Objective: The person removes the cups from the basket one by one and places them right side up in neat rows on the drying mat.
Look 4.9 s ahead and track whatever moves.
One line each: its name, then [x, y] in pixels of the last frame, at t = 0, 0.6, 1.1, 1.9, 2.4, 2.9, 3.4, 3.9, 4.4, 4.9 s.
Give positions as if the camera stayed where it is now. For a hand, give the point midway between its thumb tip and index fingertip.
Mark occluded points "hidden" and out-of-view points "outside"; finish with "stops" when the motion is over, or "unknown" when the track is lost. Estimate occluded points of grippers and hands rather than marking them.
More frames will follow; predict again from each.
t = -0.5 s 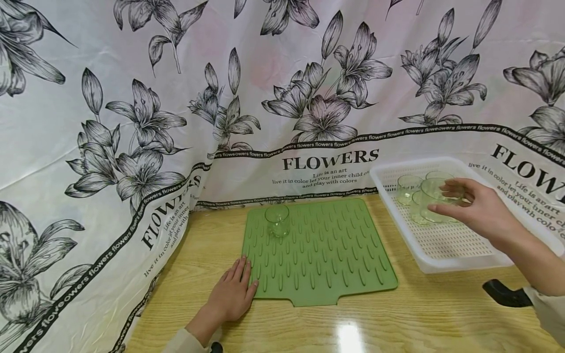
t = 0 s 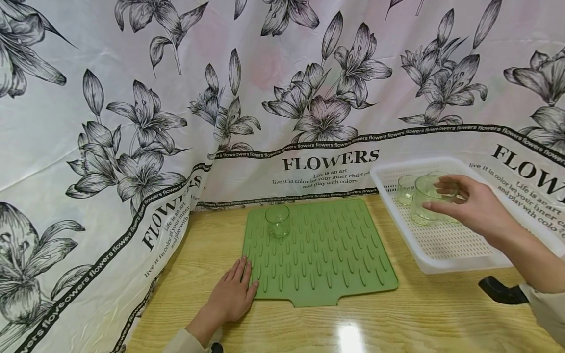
clear green glass cup: [429, 197] [419, 194] [407, 192] [382, 192] [366, 196] [354, 201] [343, 209] [333, 217] [326, 222] [316, 227]
right hand: [433, 189] [422, 187] [411, 185] [384, 186] [368, 191] [355, 197] [344, 203] [335, 213] [327, 219] [317, 224]

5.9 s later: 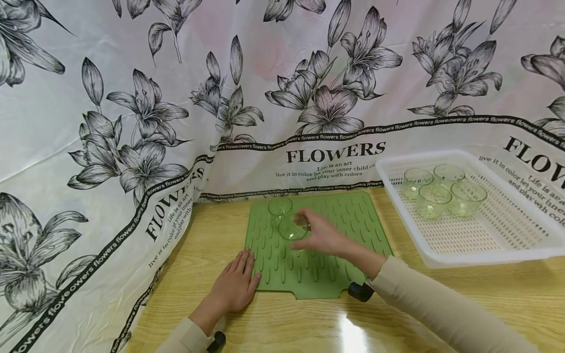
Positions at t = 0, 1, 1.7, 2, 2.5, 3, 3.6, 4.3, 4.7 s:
clear green glass cup: [294, 234] [280, 245] stops
right hand: [296, 230] [283, 237] [282, 237] [282, 236] [285, 235] [294, 236] [317, 242] [338, 235] [351, 230]

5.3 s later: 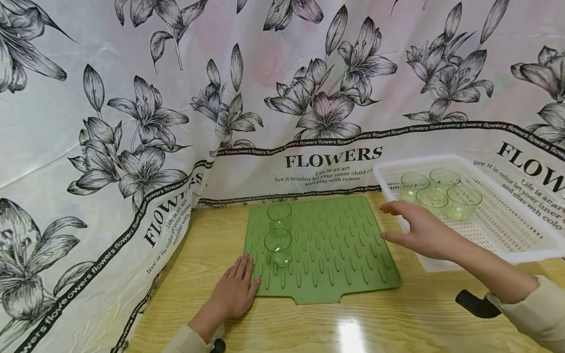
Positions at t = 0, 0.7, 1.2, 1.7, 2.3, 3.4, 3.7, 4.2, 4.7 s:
right hand: [382, 221] [421, 191] [436, 188] [438, 192] [432, 194] [427, 200] [426, 201] [425, 200] [423, 198]

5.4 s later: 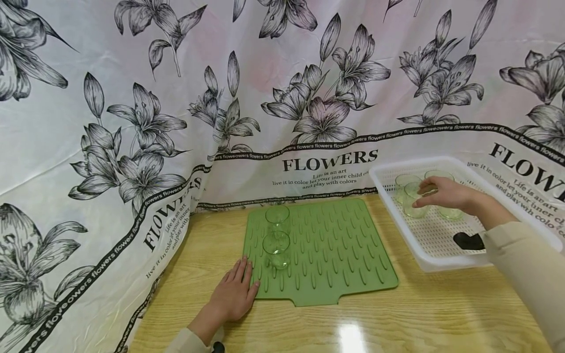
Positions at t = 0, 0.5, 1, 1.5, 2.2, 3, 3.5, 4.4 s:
clear green glass cup: [416, 201] [417, 194] [417, 193] [411, 192] [407, 192] [394, 194] [382, 196] [364, 201]
right hand: [418, 194] [420, 187] [420, 186] [415, 185] [410, 184] [395, 186] [384, 188] [365, 193]

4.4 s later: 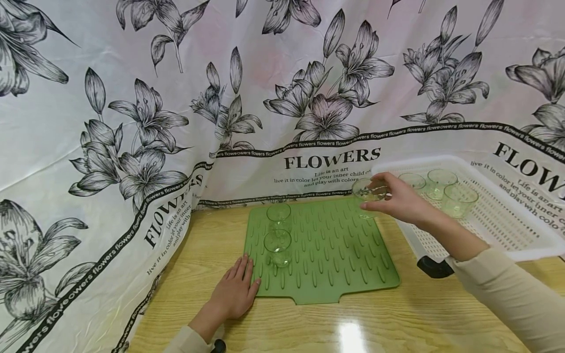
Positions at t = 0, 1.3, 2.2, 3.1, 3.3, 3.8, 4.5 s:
clear green glass cup: [367, 199] [342, 200] [332, 202] [321, 211] [319, 213] [315, 217] [313, 218]
right hand: [368, 191] [343, 194] [331, 197] [322, 205] [320, 208] [315, 210] [315, 210]

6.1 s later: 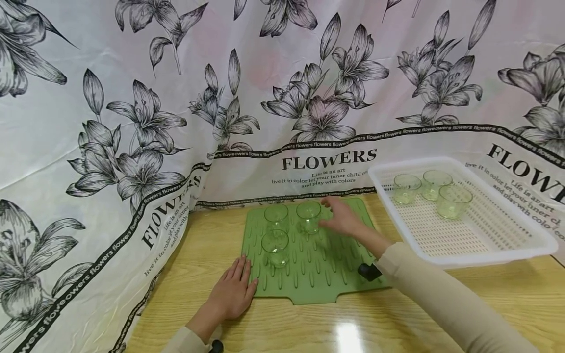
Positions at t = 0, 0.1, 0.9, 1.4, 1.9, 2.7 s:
right hand: [323, 212] [325, 212] [330, 210] [348, 198] [379, 181] [416, 168]

